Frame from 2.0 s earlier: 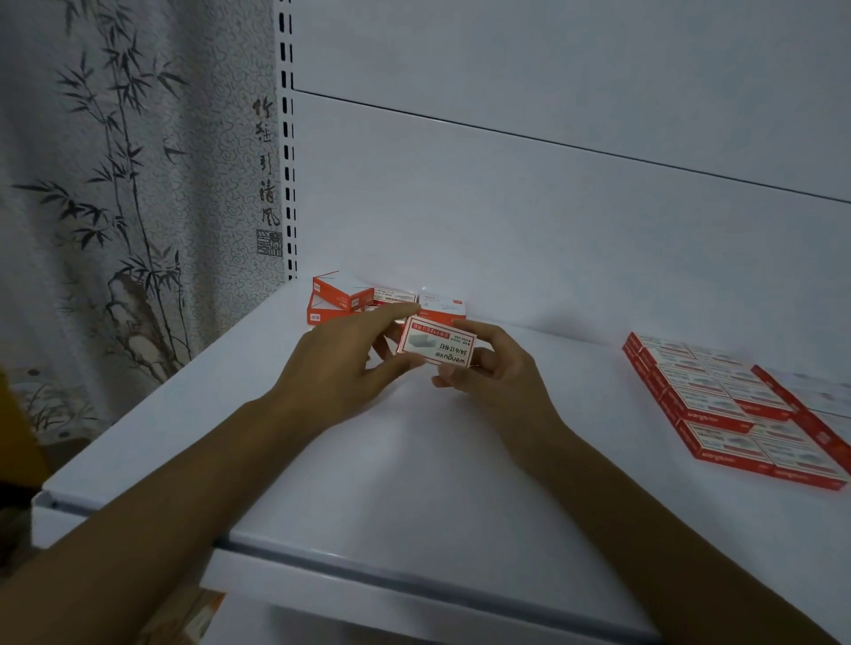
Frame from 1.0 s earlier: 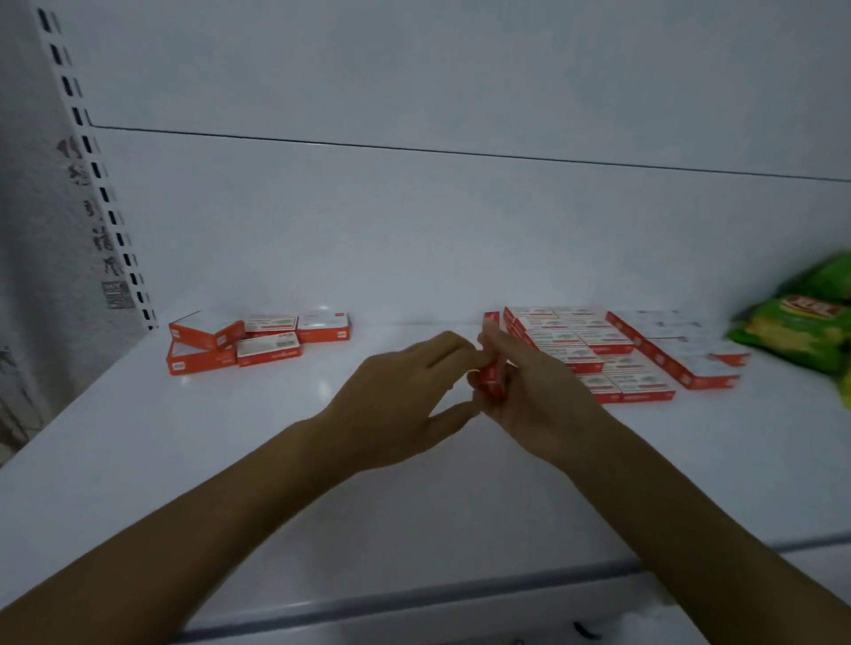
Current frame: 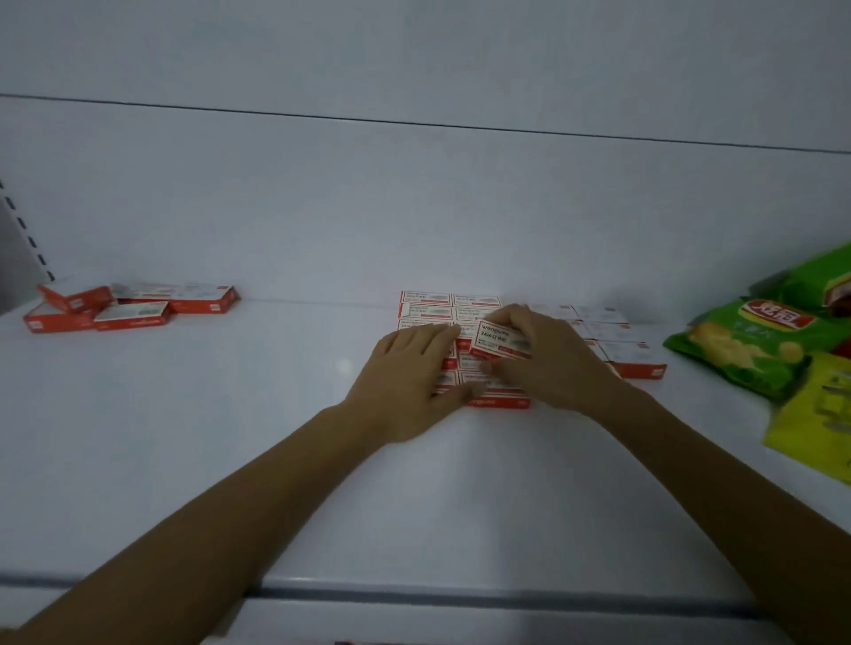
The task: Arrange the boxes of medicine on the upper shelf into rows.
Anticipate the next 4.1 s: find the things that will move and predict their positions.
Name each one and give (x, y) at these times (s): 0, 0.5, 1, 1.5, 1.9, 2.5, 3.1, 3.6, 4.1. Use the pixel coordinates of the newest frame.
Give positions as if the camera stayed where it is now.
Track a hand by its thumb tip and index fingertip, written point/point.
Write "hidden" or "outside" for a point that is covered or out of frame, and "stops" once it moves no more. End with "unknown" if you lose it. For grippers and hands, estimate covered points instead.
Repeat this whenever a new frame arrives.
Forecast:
red and white Wenguxe staple box: (500, 342) (485, 353) (489, 356) (478, 354) stops
red and white Wenguxe staple box: (132, 314) (132, 314) (132, 314) (132, 314) (132, 314) (132, 314) (154, 364) (175, 365) (151, 340)
left hand: (481, 383)/(458, 321) (469, 383)/(464, 344) (474, 385)/(465, 350) (463, 377)/(456, 324) (282, 378)/(288, 316) (73, 345)/(84, 317) (89, 367)/(102, 333) (98, 387)/(110, 336) (77, 374)/(103, 325)
right hand: (473, 359)/(480, 320) (482, 365)/(497, 319) (482, 359)/(495, 313) (463, 340)/(478, 297) (293, 361)/(313, 321) (120, 351)/(150, 325) (73, 400)/(91, 356) (112, 383)/(139, 319) (44, 370)/(91, 312)

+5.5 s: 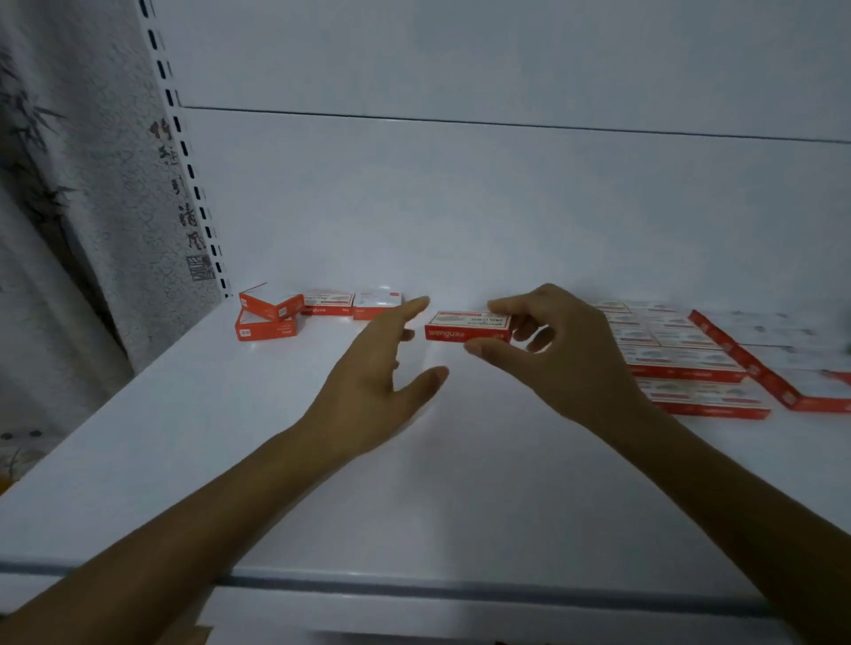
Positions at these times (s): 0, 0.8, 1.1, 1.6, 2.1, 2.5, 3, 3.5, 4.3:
red and white Wenguxe staple box: (469, 326) (754, 327) (673, 381) (671, 385) (661, 383) (665, 383) (684, 386) stops
left hand: (447, 366)/(432, 295) (698, 358)/(691, 310) (687, 341)/(670, 333) (684, 398)/(644, 351) (694, 392)/(642, 355) (694, 390)/(638, 352) (690, 391)/(624, 320) (514, 372)/(476, 302) (337, 330)/(334, 298)
right hand: (470, 339)/(487, 297) (759, 336)/(757, 323) (696, 398)/(705, 369) (713, 398)/(703, 345) (704, 395)/(698, 362) (712, 393)/(693, 365) (708, 391)/(698, 336) (540, 366)/(537, 312) (338, 311)/(339, 289)

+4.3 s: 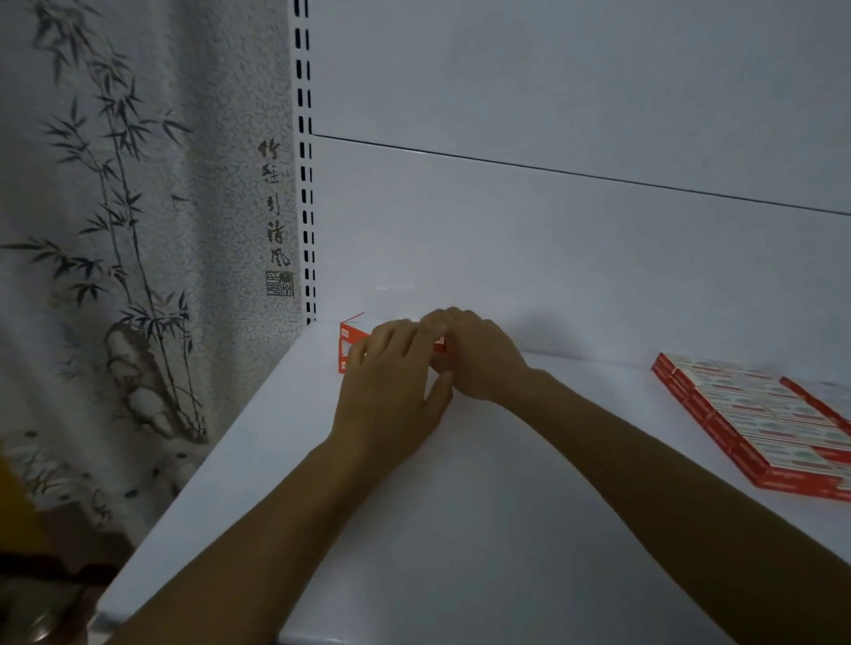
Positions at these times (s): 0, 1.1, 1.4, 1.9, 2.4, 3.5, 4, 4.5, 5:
red and white Wenguxe staple box: hidden (488, 409) (490, 397) (482, 382) (656, 371) outside stops
left hand: (446, 374)/(437, 339) (472, 414)/(470, 367) (474, 412)/(471, 350) (469, 403)/(471, 357) (638, 395)/(637, 332) (838, 480)/(789, 432) (830, 480)/(788, 440) (845, 476)/(789, 442) (823, 456)/(769, 393)
right hand: (427, 349)/(424, 325) (483, 429)/(492, 381) (482, 420)/(503, 385) (485, 405)/(500, 359) (664, 397)/(682, 349) outside outside outside outside

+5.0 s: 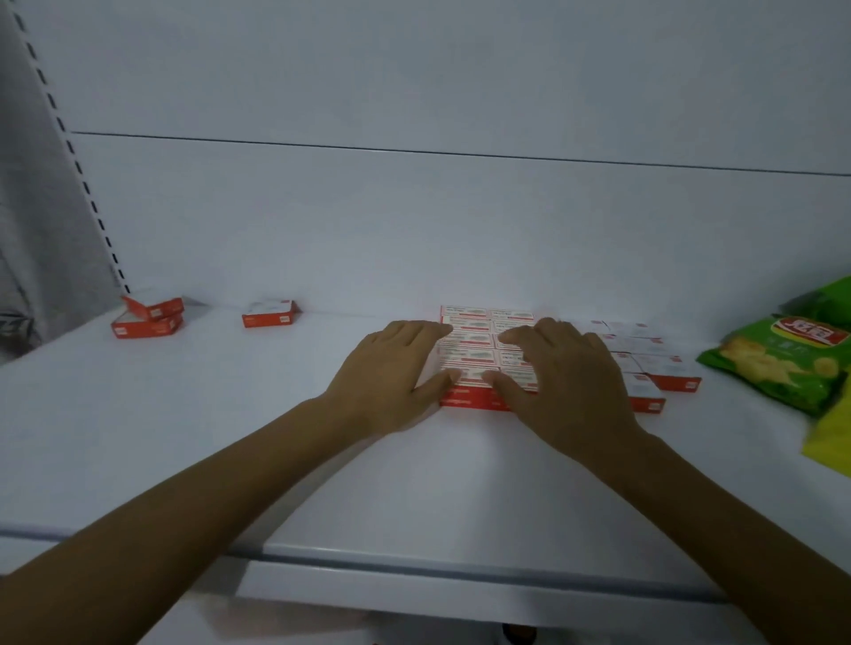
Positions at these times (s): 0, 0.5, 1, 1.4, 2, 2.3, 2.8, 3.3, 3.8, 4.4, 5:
white box with red sides: (270, 313) (270, 313) (270, 313) (249, 352) (259, 338) (244, 335) (331, 333) (685, 380) (674, 391) stops
left hand: (459, 368)/(449, 322) (250, 352)/(256, 312) (201, 341)/(207, 300) (208, 351)/(213, 302) (214, 356)/(216, 309) (206, 355)/(208, 306) (287, 371)/(287, 267) (644, 415)/(644, 333) (666, 435)/(653, 395) (667, 443)/(665, 393) (476, 363)/(478, 300)
right hand: (489, 374)/(512, 346) (256, 360)/(278, 334) (234, 329)/(260, 291) (201, 357)/(219, 336) (235, 354)/(251, 309) (220, 349)/(236, 305) (323, 353)/(340, 302) (684, 409)/(702, 353) (671, 402)/(684, 352) (661, 398)/(684, 352) (491, 351)/(504, 289)

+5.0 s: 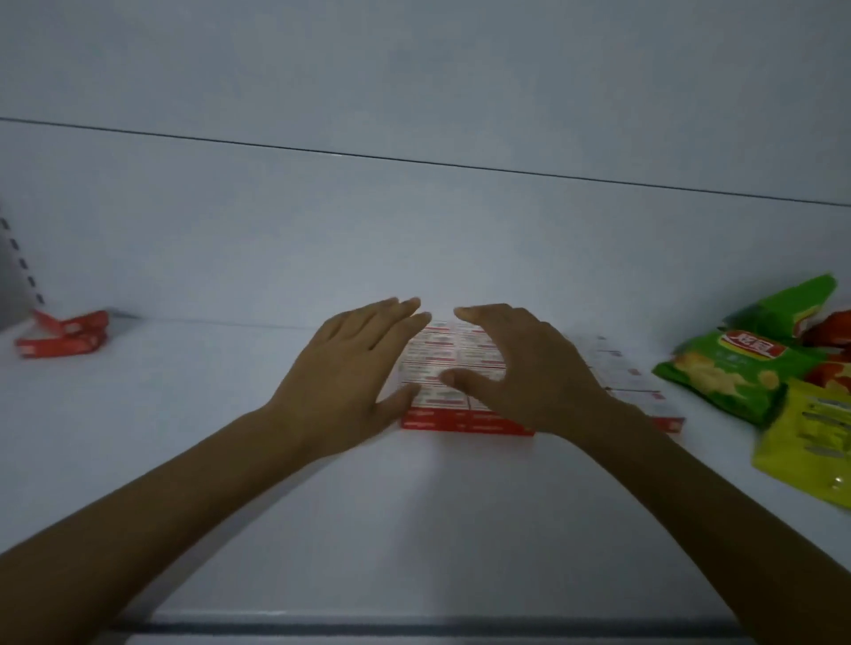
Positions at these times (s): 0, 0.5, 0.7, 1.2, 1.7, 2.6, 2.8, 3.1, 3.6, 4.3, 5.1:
white box with red sides: (70, 321) (70, 321) (59, 313) (75, 331) (30, 386) (401, 359) (512, 366) (586, 380) (580, 437) (580, 428) hidden
left hand: (420, 382)/(422, 315) outside outside outside outside (363, 412)/(357, 347) (491, 447)/(487, 377) (579, 453)/(558, 399) (572, 469)/(560, 430) (574, 475)/(564, 425) (436, 419)/(436, 342)
right hand: (436, 370)/(449, 303) (12, 355)/(32, 292) outside (5, 349)/(15, 307) outside (372, 336)/(345, 343) (489, 355)/(458, 363) (569, 413)/(586, 372) (573, 458)/(580, 391) (572, 446)/(580, 398) (462, 416)/(482, 343)

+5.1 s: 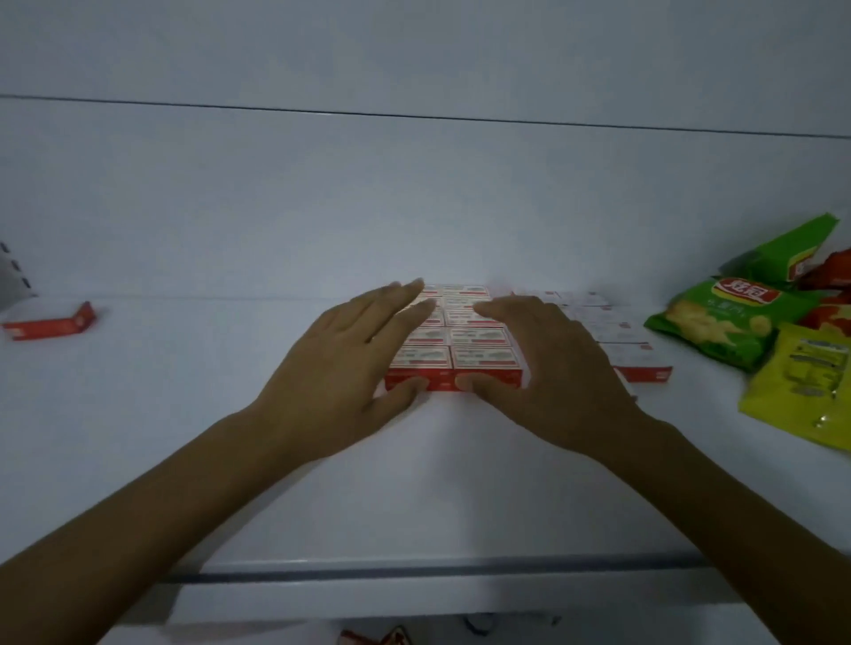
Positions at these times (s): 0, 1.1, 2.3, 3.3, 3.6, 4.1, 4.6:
white box with red sides: (49, 321) (60, 322) (98, 362) (174, 278) (377, 275) (632, 327) (621, 384)
left hand: (427, 379)/(426, 303) outside outside (83, 362)/(54, 255) (317, 367)/(307, 269) (602, 419)/(599, 350) (620, 424)/(606, 383)
right hand: (454, 375)/(473, 302) (5, 342)/(21, 292) (20, 309)/(34, 352) (70, 259)/(94, 273) (313, 291)/(341, 240) (615, 349)/(634, 293) (620, 399)/(639, 335)

